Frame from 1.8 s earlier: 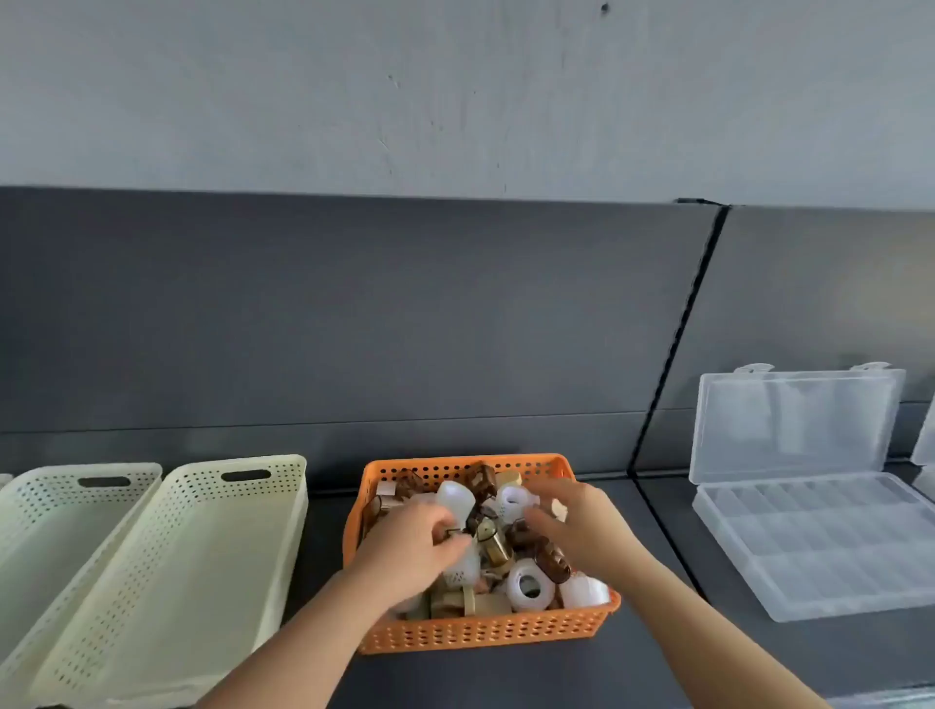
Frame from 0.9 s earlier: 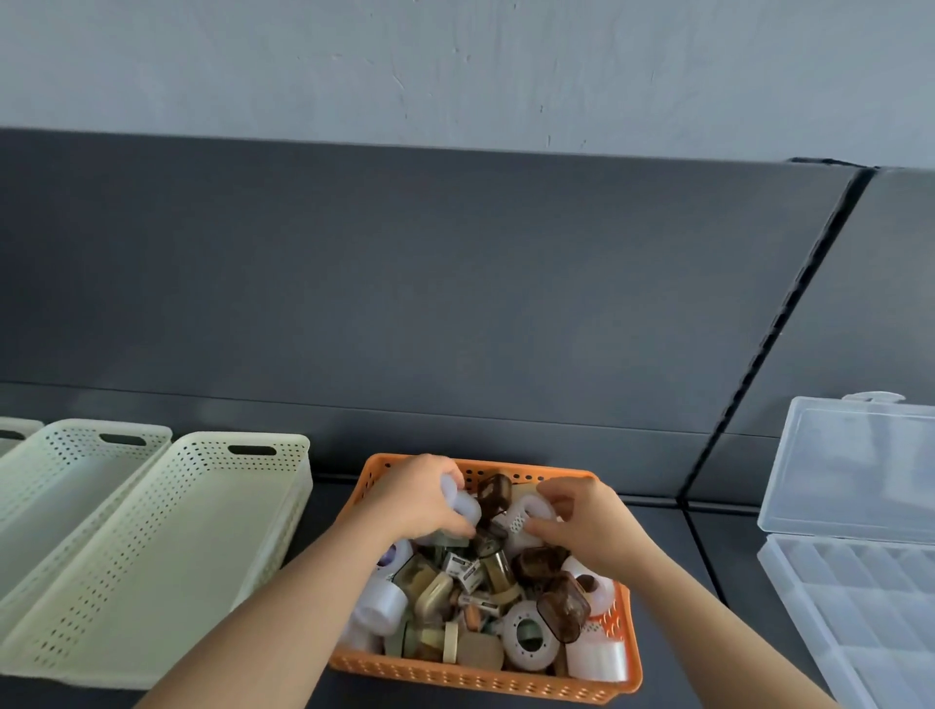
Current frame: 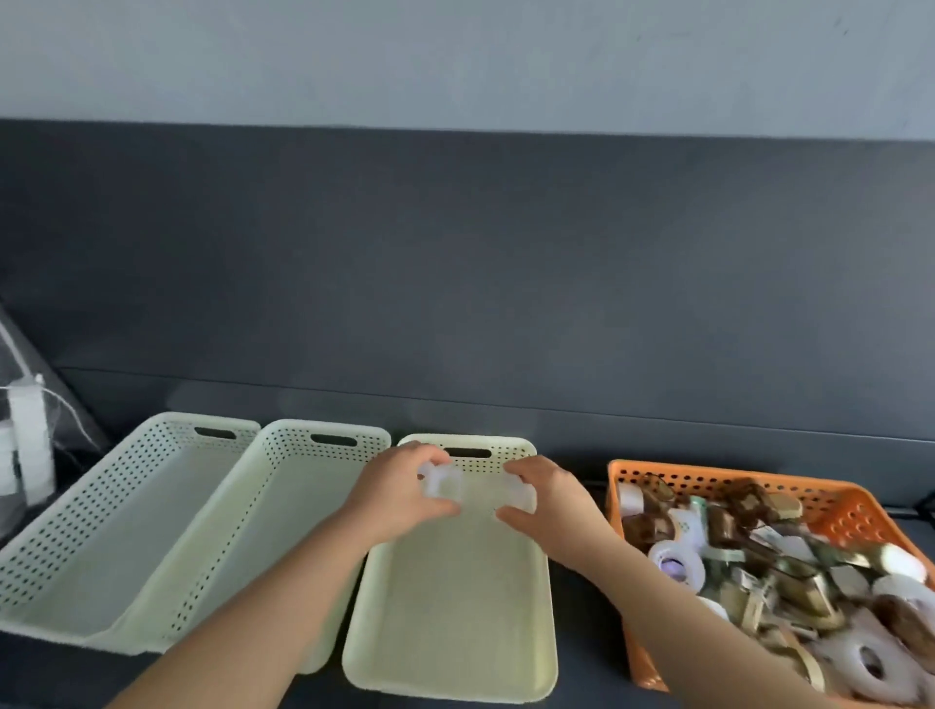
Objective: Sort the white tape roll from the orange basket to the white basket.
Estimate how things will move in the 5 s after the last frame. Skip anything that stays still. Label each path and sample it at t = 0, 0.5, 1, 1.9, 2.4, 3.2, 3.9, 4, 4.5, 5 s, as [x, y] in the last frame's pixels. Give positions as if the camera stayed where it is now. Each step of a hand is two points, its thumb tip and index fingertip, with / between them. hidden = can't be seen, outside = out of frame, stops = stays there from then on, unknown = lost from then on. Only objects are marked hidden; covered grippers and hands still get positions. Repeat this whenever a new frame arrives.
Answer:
white tape roll: [430, 477] [428, 499] [427, 521] stops
white tape roll: [517, 494] [508, 510] stops
white tape roll with purple core: [675, 566] [675, 566] [675, 566] [684, 558] [667, 556] [511, 585] [400, 605] stops
white tape roll: [699, 624] [699, 624] [699, 624] [699, 624] [702, 576] [455, 585] stops
white tape roll: hidden hidden hidden [754, 552] [752, 567] [507, 565] hidden hidden hidden [528, 571]
brown pencil sharpeners: hidden hidden hidden hidden hidden hidden hidden [663, 500] [681, 490] [657, 484]
left hand: [463, 511]/[451, 464] [455, 492]/[450, 458] [677, 538]/[684, 505] [685, 527]/[710, 543] [714, 580]/[691, 548] [453, 566]/[441, 581] [676, 529]/[677, 489] [672, 533]/[672, 495] [669, 458]/[691, 463] [686, 488]/[655, 462]
right hand: [497, 504]/[503, 457] [501, 501]/[502, 469] [751, 549]/[735, 523] [769, 565]/[740, 519] [761, 586]/[741, 526] [507, 570]/[491, 523] [733, 592]/[730, 537] [723, 596]/[714, 539] [806, 500]/[787, 476] [756, 506]/[762, 477]

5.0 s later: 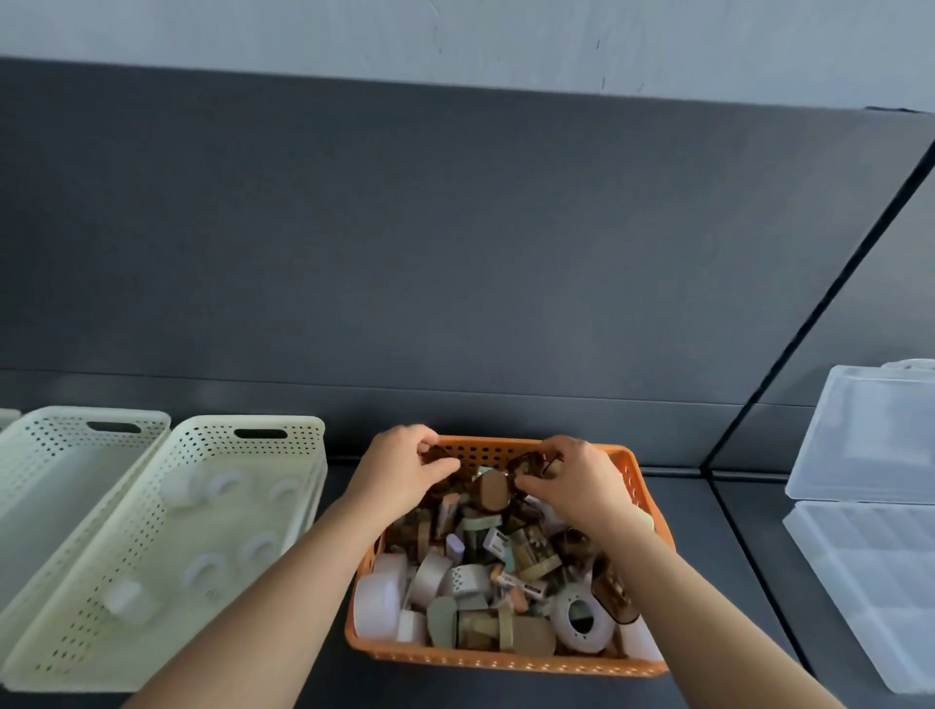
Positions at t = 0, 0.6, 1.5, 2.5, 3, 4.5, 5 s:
brown pencil sharpeners: [431, 456] [446, 461] [426, 456] [93, 488] [15, 511] stops
dark brown pencil sharpeners: [532, 468] [526, 466] [511, 449] [121, 451] [94, 466] [102, 465] [102, 465]
left hand: [456, 458]/[439, 434] [431, 448]/[447, 431] [432, 474]/[419, 446] [65, 493]/[82, 469] [4, 474]/[26, 446] [483, 506]/[487, 501] [471, 499]/[481, 471]
right hand: [519, 472]/[537, 444] [508, 469]/[533, 459] [500, 474]/[510, 440] [96, 474]/[110, 437] [92, 465]/[111, 434] [514, 550]/[521, 514] [525, 540]/[517, 489]

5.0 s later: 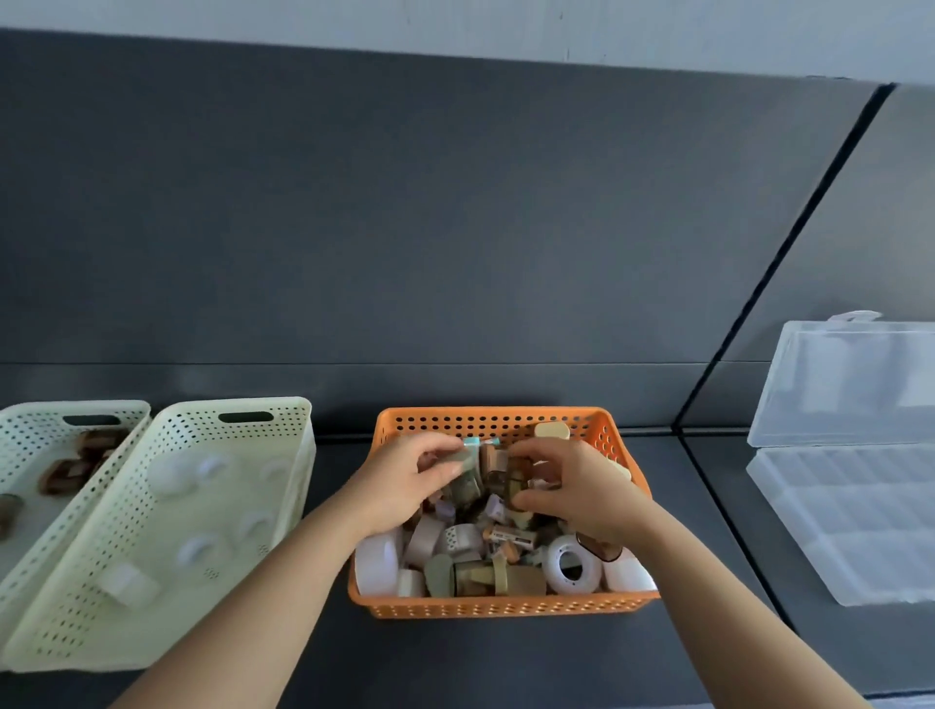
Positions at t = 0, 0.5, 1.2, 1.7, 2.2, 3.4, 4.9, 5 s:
green pencil sharpener: [463, 475] [116, 472] outside outside stops
olive pencil sharpener: [520, 490] [268, 468] [47, 499] [60, 506] [73, 512] stops
white tape roll: [375, 564] hidden hidden hidden [371, 550] [349, 495] [323, 529] [313, 520]
white tape roll: hidden [402, 452] [402, 452] [402, 452] [402, 452] [413, 453] [382, 505] [360, 506]
left hand: [461, 462]/[469, 437] [104, 470]/[97, 434] outside [28, 470]/[54, 455] [376, 565]/[395, 499] [380, 539]/[382, 499] [364, 547]/[349, 476] [357, 535]/[348, 457]
right hand: [514, 497]/[504, 451] [257, 493]/[255, 437] [24, 508]/[39, 475] [78, 487]/[109, 451] [429, 523]/[428, 489] [402, 469]/[405, 426] [382, 518]/[390, 504] [367, 517]/[374, 508]

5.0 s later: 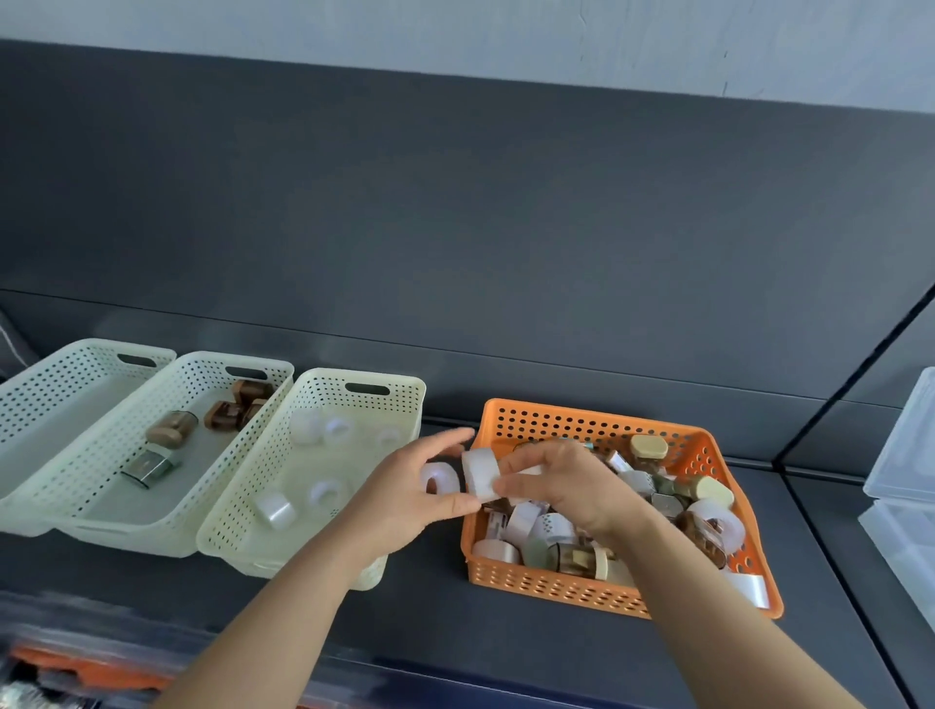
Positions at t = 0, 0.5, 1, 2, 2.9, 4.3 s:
white tape roll: [438, 479] [304, 446] [314, 453] hidden hidden hidden
white tape roll: [481, 474] [322, 444] hidden hidden hidden hidden
cream-capped pencil sharpener: [709, 493] [709, 493] [709, 493] [709, 493] [683, 472] [161, 475]
brown pencil sharpener: [701, 538] [701, 538] [701, 538] [713, 541] [743, 460] [211, 431]
left hand: [477, 498]/[474, 430] [312, 468]/[315, 423] [329, 468]/[342, 421] [666, 508]/[674, 479] [702, 472]/[679, 442] [171, 439]/[180, 419]
right hand: [490, 483]/[493, 478] [356, 476]/[381, 456] [354, 492]/[374, 483] [707, 547]/[698, 509] [750, 476]/[742, 445] [220, 425]/[229, 406]

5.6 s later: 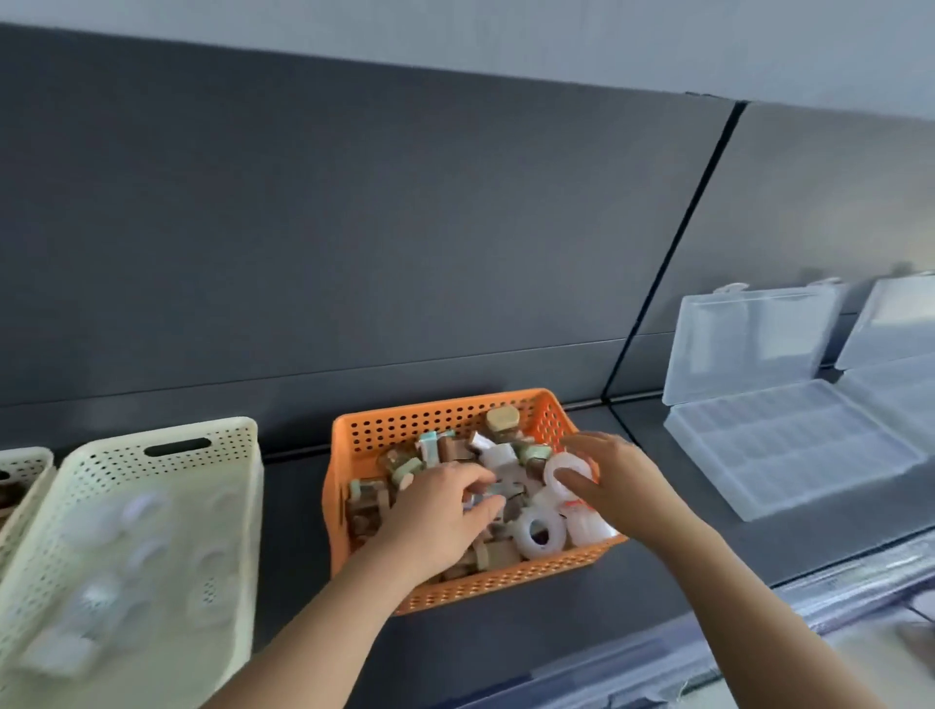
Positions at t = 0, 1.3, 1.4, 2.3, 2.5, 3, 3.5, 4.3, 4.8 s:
large white tape roll: [539, 532] [466, 490] [389, 495] [82, 606] [87, 598] [100, 578] stops
large white tape roll: [567, 474] [551, 461] [492, 465] [217, 538] [214, 547] stops
purple and orange erasers: hidden hidden hidden hidden hidden [453, 498] [453, 498] [470, 497] [473, 482]
left hand: [505, 491]/[501, 465] [482, 493]/[475, 480] [403, 504]/[398, 486] [102, 566]/[125, 544] [126, 536]/[146, 510] [379, 470]/[383, 445] [439, 502]/[439, 478] [462, 480]/[466, 476] [497, 501]/[479, 493]
right hand: [557, 470]/[557, 437] [542, 466]/[544, 444] [487, 470]/[487, 446] [219, 515]/[220, 499] [231, 520]/[228, 490] [468, 452]/[462, 432] [483, 497]/[472, 472] [495, 486]/[480, 479] [519, 467]/[526, 471]

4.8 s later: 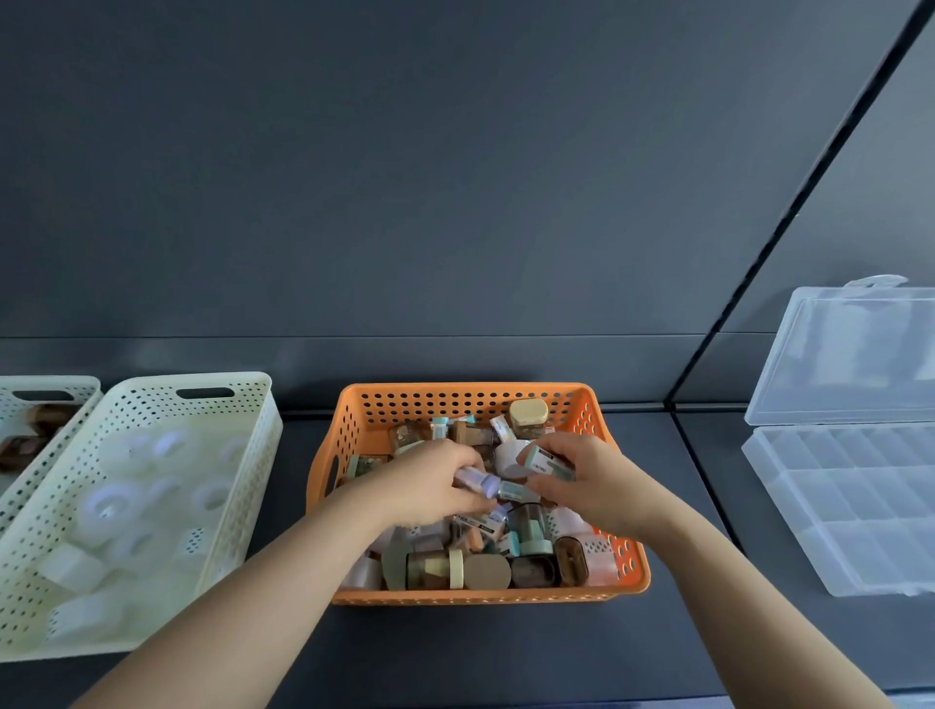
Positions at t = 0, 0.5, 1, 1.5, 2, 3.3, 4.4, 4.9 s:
purple and orange erasers: [476, 481] [482, 507] [430, 469] [376, 467] outside outside outside hidden
teal erasers: [548, 463] [536, 487] [525, 517] [496, 460] [177, 464] outside outside hidden
left hand: [498, 509]/[483, 494] [496, 527]/[469, 520] [441, 460]/[447, 477] [377, 453]/[402, 466] [40, 503]/[47, 506] outside outside [268, 529]/[294, 503]
right hand: [527, 475]/[536, 481] [521, 500]/[525, 498] [502, 529]/[501, 499] [482, 464]/[486, 451] [202, 463]/[209, 447] outside outside [343, 564]/[372, 512]

